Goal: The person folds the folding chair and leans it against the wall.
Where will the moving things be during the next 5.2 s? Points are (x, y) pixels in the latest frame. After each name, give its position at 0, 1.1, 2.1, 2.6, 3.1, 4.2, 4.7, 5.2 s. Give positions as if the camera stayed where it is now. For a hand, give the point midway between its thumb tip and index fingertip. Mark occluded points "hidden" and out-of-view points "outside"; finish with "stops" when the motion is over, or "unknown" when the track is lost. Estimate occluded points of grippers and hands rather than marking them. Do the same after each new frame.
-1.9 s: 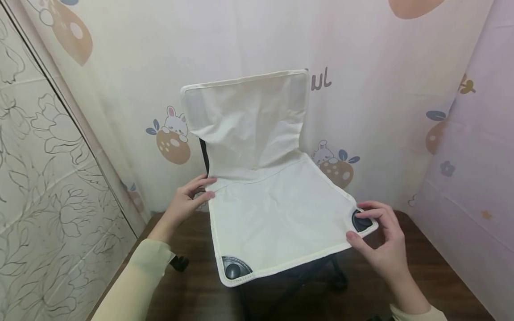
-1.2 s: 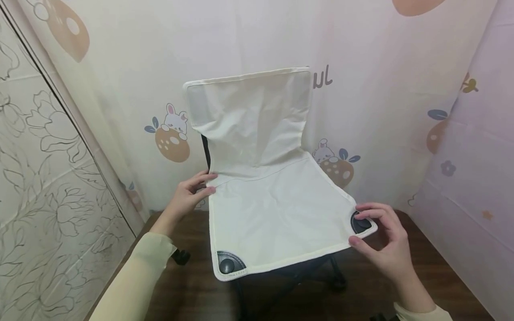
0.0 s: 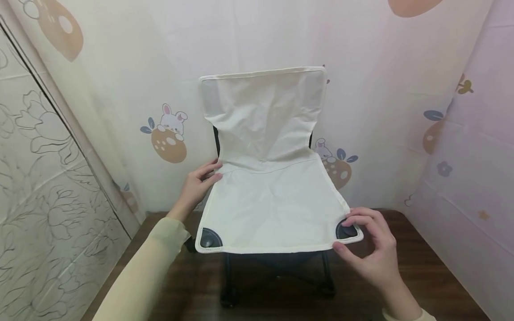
left hand: (228, 170) (216, 181) (207, 228) (221, 241) (219, 240) (217, 230) (213, 231) (212, 230)

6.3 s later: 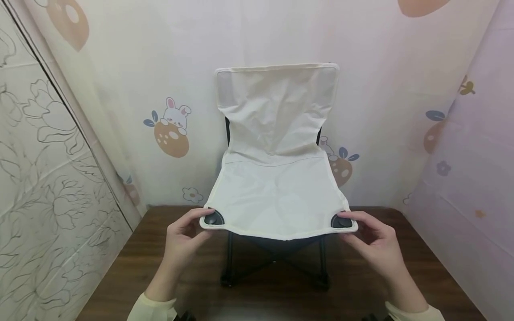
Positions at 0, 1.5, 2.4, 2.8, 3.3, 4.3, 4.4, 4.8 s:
left hand: (220, 223) (225, 217) (227, 213) (227, 211) stops
right hand: (350, 227) (349, 220) (346, 216) (345, 215) (346, 214) stops

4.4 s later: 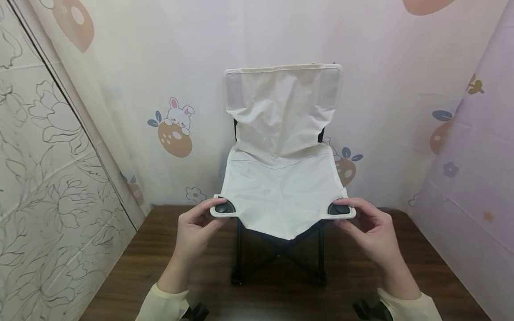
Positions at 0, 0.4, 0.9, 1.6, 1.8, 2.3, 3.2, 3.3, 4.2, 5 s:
left hand: (232, 211) (233, 211) (234, 210) (234, 208) (234, 208) (234, 207) (237, 205) (237, 205) (239, 203) (241, 201)
right hand: (347, 215) (346, 214) (345, 213) (343, 211) (343, 211) (342, 210) (342, 207) stops

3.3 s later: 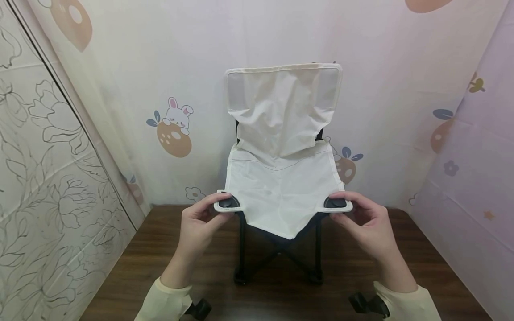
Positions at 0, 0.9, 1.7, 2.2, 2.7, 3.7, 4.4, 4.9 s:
left hand: (237, 206) (239, 204) (241, 202) (241, 202) (244, 199) (244, 198) (246, 197) (248, 196)
right hand: (342, 207) (341, 206) (340, 204) (339, 203) (338, 202) (335, 200) stops

